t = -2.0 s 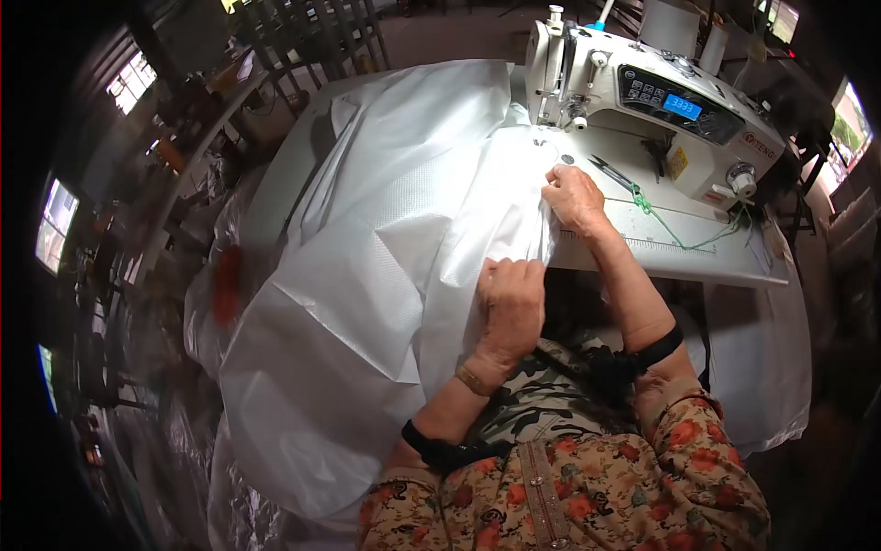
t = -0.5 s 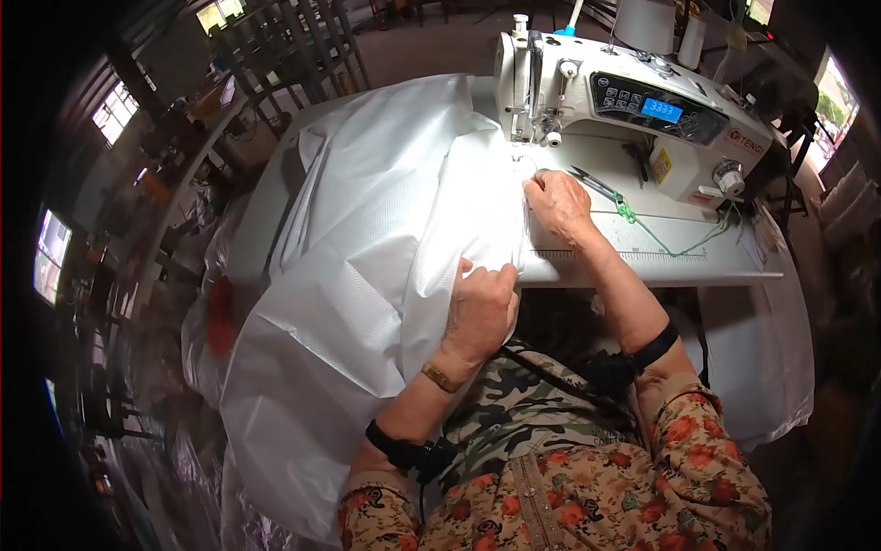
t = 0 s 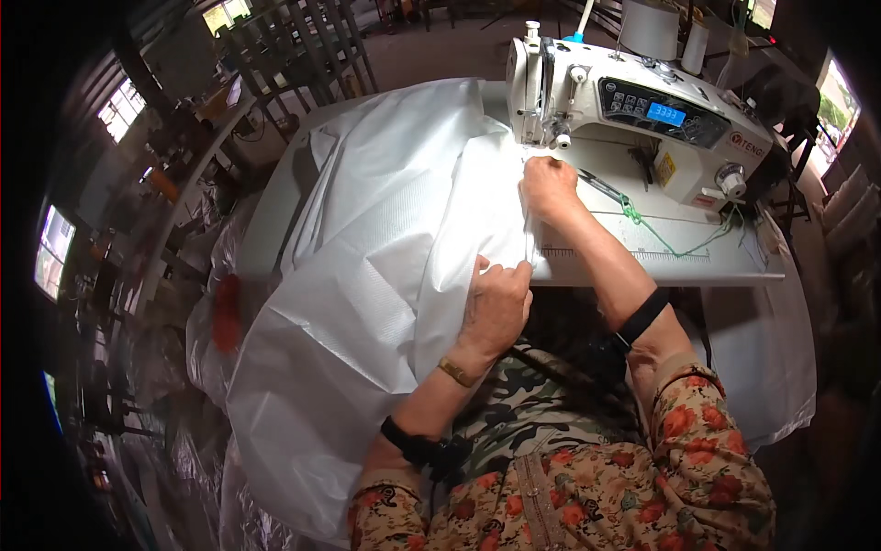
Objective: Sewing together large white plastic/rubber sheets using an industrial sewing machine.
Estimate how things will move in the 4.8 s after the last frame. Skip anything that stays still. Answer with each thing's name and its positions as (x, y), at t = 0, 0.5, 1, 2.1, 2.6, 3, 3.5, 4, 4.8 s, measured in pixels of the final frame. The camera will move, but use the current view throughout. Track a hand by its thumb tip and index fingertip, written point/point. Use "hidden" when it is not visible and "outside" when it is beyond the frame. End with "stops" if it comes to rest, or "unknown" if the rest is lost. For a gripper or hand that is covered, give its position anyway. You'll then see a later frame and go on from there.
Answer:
large white plastic sheet: (379, 282) (375, 278) (378, 269) (402, 260) (398, 259) (352, 303) (344, 299) (351, 290) (248, 253)
left hand: (523, 290)/(521, 285) (521, 290)/(526, 267) (512, 261)/(511, 264) (338, 200)/(339, 178) (337, 233)/(352, 243) (147, 339)/(124, 335) (505, 443)/(521, 419) (465, 434)/(444, 409) unknown
right hand: (526, 183)/(535, 175) (539, 207)/(536, 205) (524, 203)/(531, 198) (531, 222)/(530, 202) (522, 225)/(517, 218) (560, 205)/(558, 193) (453, 362)/(442, 347) (378, 367)/(348, 353) (397, 380)/(386, 377)

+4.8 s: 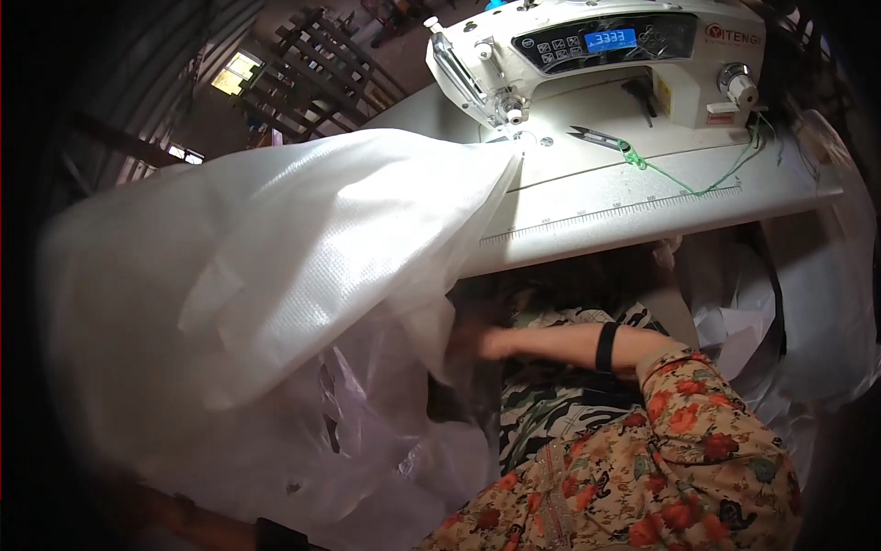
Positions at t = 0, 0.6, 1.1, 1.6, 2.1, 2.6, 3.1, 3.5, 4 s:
large white plastic sheet: (282, 303) (302, 322) (315, 335) (407, 338) (429, 330) (443, 327) (429, 325) (431, 330) (442, 313)
right hand: (454, 366)/(446, 364) (501, 307)/(521, 291) (515, 421)/(503, 414) (513, 379)/(506, 388) (613, 315)/(626, 321) (503, 366)/(504, 357) (477, 329)/(466, 334) (460, 346)/(467, 352) (501, 427)/(497, 411)

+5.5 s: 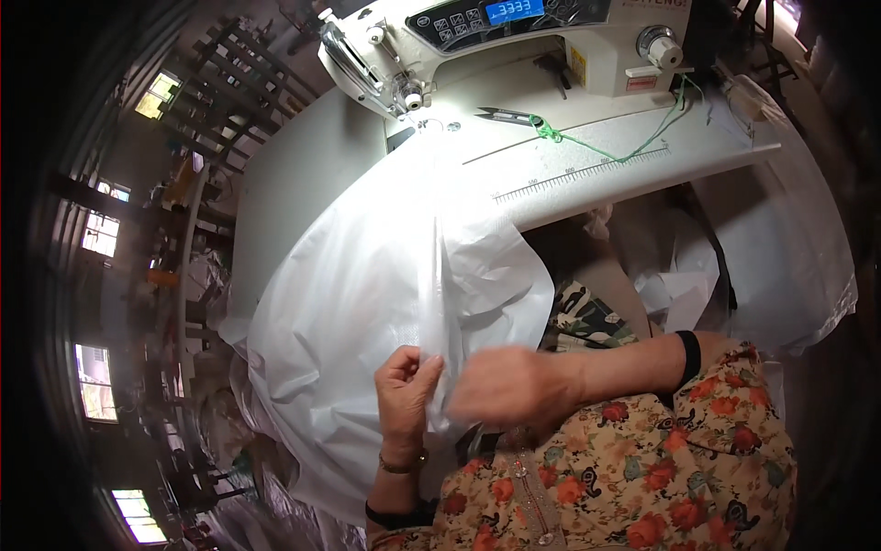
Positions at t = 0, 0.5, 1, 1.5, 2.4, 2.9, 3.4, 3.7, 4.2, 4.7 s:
large white plastic sheet: (392, 310) (377, 310) (357, 320) (346, 304) (378, 295) (390, 300) stops
left hand: (435, 357)/(433, 361) (404, 354)/(398, 357) (471, 353)/(471, 363) (422, 362)/(418, 364) (372, 176)/(367, 177) (429, 154)/(409, 164) (417, 154)/(407, 166) (419, 161)/(407, 171) (423, 160)/(411, 172) (410, 175)/(404, 172)
right hand: (492, 411)/(485, 398) (523, 327)/(534, 327) (487, 383)/(493, 374) (424, 380)/(426, 367) (444, 253)/(452, 247) stops

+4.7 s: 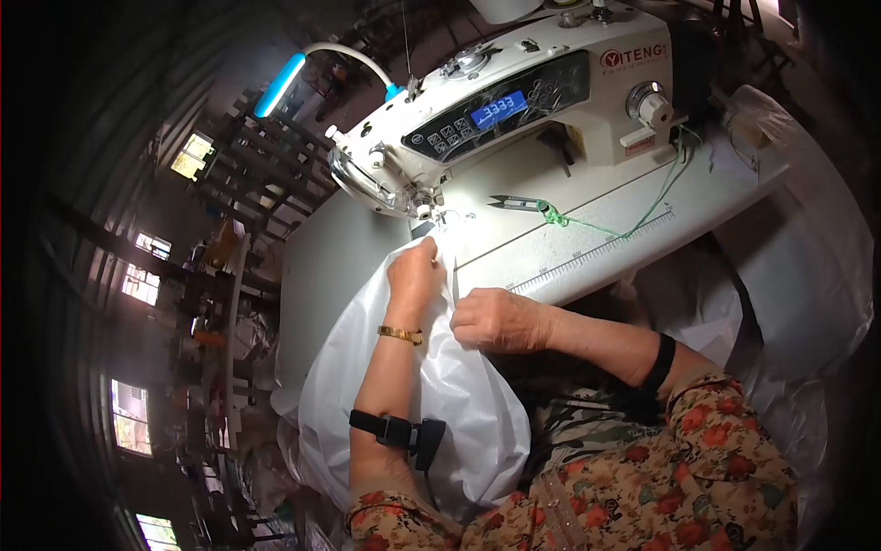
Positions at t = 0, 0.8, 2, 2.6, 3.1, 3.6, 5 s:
large white plastic sheet: (429, 379) (390, 384) (386, 402) (392, 406) (389, 404) (393, 404) (395, 394)
left hand: (437, 261)/(431, 260) (444, 258)/(441, 256) (463, 263)/(468, 243) (469, 270)/(460, 254) (468, 261)/(465, 257) (464, 263)/(460, 256) (464, 245)/(453, 239)
right hand: (470, 341)/(477, 335) (475, 346)/(483, 340) (455, 234)/(459, 231) (456, 233)/(459, 230) (468, 239)/(462, 237) (470, 241)/(459, 234) (471, 236)/(471, 229)

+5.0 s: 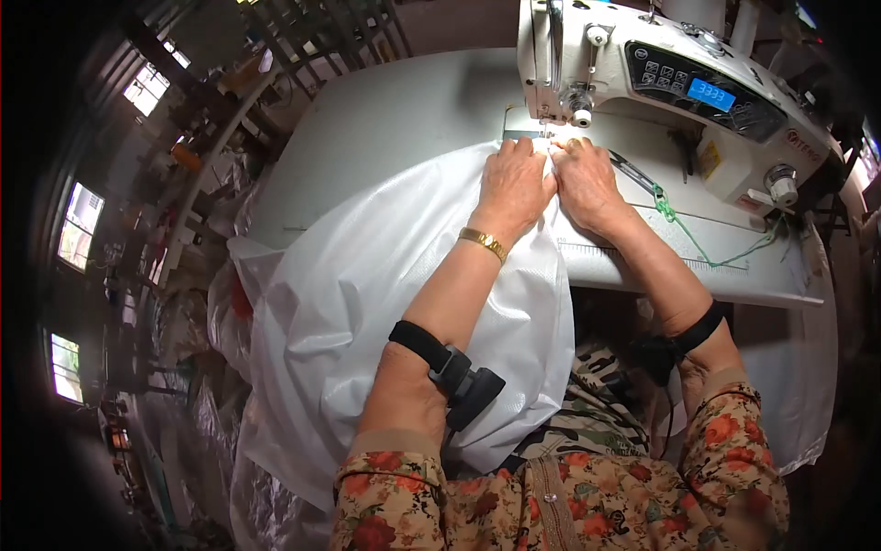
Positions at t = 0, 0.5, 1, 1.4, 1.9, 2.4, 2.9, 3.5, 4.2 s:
large white plastic sheet: (385, 296) (399, 306) (406, 323) (407, 322) (397, 334) (406, 323) (393, 345) (390, 339) (367, 320)
left hand: (550, 178)/(539, 166) (551, 247)/(545, 238) (522, 405)/(515, 393) (482, 408)/(476, 397) (490, 392)/(484, 385) (476, 374)/(472, 381) (526, 398)/(509, 405) (520, 395)/(521, 401) (475, 402)/(473, 398)
right hand: (560, 173)/(560, 168) (587, 287)/(582, 272) (550, 401)/(541, 398) (604, 361)/(612, 354) (487, 422)/(477, 412) (511, 423)/(501, 394) (571, 399)/(562, 388) (531, 445)/(531, 430) (430, 374)/(418, 359)

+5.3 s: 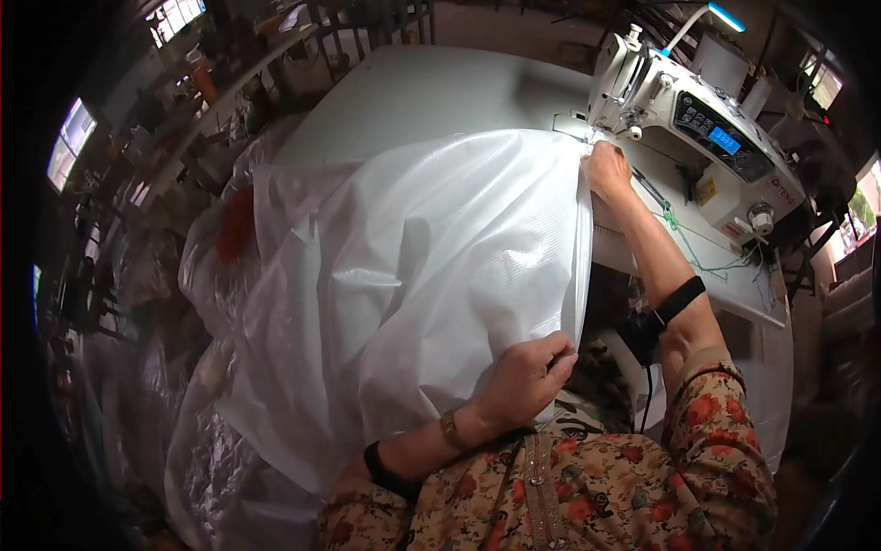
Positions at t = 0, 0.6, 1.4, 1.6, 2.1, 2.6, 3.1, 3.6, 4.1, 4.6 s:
large white plastic sheet: (406, 296) (413, 288) (419, 280) (419, 278) (413, 275) (416, 272) (437, 244) (423, 244) (418, 238) (395, 231)
left hand: (570, 356)/(564, 354) (587, 361)/(579, 360) (587, 363)/(579, 362) (588, 365)/(580, 362) (573, 343)/(568, 342) (578, 356)/(570, 352) (574, 330)/(567, 328) (593, 288)/(578, 289) (424, 412)/(414, 396) (258, 310)/(251, 304)
right hand: (588, 160)/(594, 159) (591, 163)/(594, 163) (588, 179)/(591, 182) (590, 191)/(588, 190) (586, 174)/(590, 174) (586, 219)/(590, 221) (576, 203)/(577, 205) (577, 183)/(583, 176) (540, 336)/(532, 312) (552, 368)/(539, 360)

